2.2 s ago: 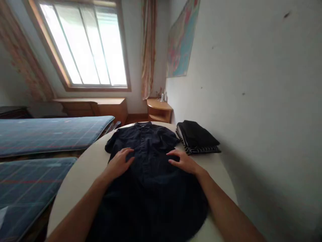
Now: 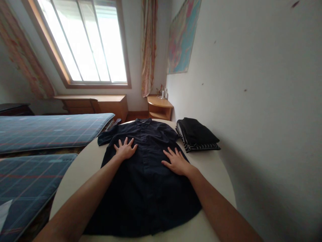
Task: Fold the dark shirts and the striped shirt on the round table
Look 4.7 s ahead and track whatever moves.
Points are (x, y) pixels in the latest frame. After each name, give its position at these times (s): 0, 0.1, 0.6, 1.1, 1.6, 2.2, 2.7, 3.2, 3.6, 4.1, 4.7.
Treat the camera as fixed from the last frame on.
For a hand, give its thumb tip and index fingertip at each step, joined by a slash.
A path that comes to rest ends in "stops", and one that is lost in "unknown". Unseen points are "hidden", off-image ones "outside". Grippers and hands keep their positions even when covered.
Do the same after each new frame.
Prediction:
navy short-sleeved button shirt: (145, 163) (145, 162) (145, 165) (144, 163) (144, 158) (141, 160) (141, 160) (141, 161) (142, 160) (144, 158) (146, 153)
left hand: (137, 145)/(133, 138) (138, 145)/(134, 139) (117, 154)/(114, 145) (106, 152)/(104, 146) (107, 150)/(106, 146) (104, 154)/(104, 148) (125, 158)/(124, 150) (136, 163)/(133, 151) (137, 163)/(139, 151) (141, 168)/(143, 153) (141, 159)/(143, 149)
right hand: (161, 162)/(164, 151) (163, 159)/(165, 149) (170, 157)/(170, 150) (182, 157)/(186, 161) (180, 149)/(181, 147) (153, 195)/(144, 191) (151, 199)/(145, 197) (150, 200)/(146, 198) (146, 197)/(141, 194) (148, 189)/(143, 171) (150, 211)/(147, 185)

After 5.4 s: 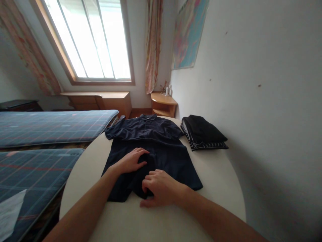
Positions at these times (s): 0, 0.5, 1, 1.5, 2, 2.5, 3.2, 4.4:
navy short-sleeved button shirt: (150, 151) (150, 150) (150, 150) (148, 157) (148, 160) (146, 170) (145, 174) (142, 171)
left hand: (145, 162)/(150, 154) (148, 162)/(151, 153) (146, 167)/(151, 153) (146, 153)/(148, 149) (146, 156)/(147, 145) (142, 170)/(143, 159) (138, 161)/(134, 149) (148, 149)/(146, 140)
right hand: (141, 205)/(146, 193) (152, 187)/(152, 185) (151, 193)/(148, 189) (147, 213)/(141, 207) (154, 188)/(146, 180) (165, 189)/(156, 173) (167, 196)/(159, 164) (161, 137)/(166, 135)

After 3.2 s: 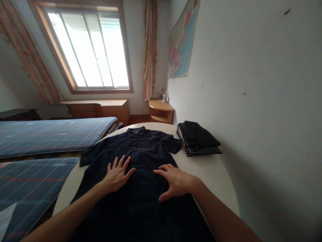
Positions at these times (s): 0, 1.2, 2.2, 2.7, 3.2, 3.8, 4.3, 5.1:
left hand: (133, 169)/(129, 157) (143, 156)/(142, 147) (142, 153)/(141, 146) stops
right hand: (161, 204)/(153, 171) (157, 144)/(162, 141) (159, 137)/(163, 135) (172, 139)/(171, 137) (158, 131)/(159, 125) (151, 149)/(152, 147) (150, 148)/(151, 144) (170, 149)/(171, 148)

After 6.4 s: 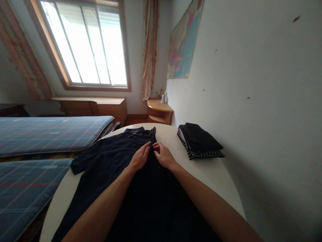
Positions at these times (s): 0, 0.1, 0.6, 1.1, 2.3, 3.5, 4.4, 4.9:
navy short-sleeved button shirt: (137, 185) (136, 185) (135, 185) (132, 184) (130, 186) (138, 179) (135, 176) (143, 179)
left hand: (148, 147)/(151, 142) (149, 148)/(153, 145) (151, 151)/(153, 147) (145, 151)/(145, 143) (142, 155)/(143, 148) (152, 160)/(150, 151) (170, 203)/(174, 176) (188, 235)/(190, 195)
right hand: (155, 151)/(152, 147) (154, 156)/(149, 150) (160, 168)/(160, 165) (145, 192)/(139, 177) (141, 217)/(141, 214) (175, 193)/(175, 192) (175, 176)/(180, 178) (171, 162)/(168, 155)

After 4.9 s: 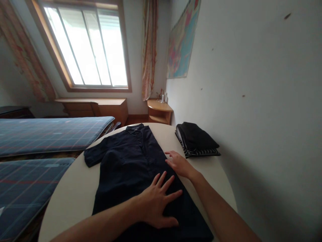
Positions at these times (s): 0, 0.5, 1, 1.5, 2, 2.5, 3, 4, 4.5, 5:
navy short-sleeved button shirt: (138, 176) (141, 177) (142, 180) (146, 180) (149, 178) (149, 178) (149, 180) (147, 178) (145, 174) (145, 175)
left hand: (179, 229)/(183, 191) (173, 209)/(182, 198) (116, 149)/(116, 145) (112, 151)/(111, 148) (114, 150)/(111, 146) (112, 148)/(112, 142) (131, 161)/(139, 148) (120, 160)/(129, 154) (119, 158)/(126, 157) (124, 153)/(122, 154)
right hand: (167, 160)/(164, 153) (159, 158)/(158, 154) (151, 146)/(157, 142) (150, 150)/(150, 144) (118, 212)/(112, 183) (118, 199)/(116, 176) (144, 160)/(144, 143) (143, 138)/(145, 133) (139, 134)/(135, 132) (129, 141)/(128, 140)

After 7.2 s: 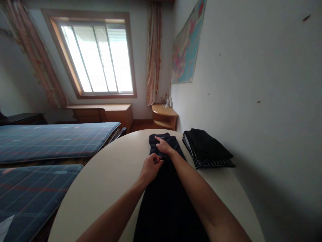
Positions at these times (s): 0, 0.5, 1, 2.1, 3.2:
left hand: (161, 162)/(159, 164) (168, 174)/(164, 162) (165, 166)/(161, 155) (139, 208)/(150, 214) (173, 218)/(175, 221)
right hand: (157, 146)/(153, 137) (170, 149)/(166, 146) (167, 163)/(167, 156) (165, 160)/(161, 157) (164, 156)/(165, 157)

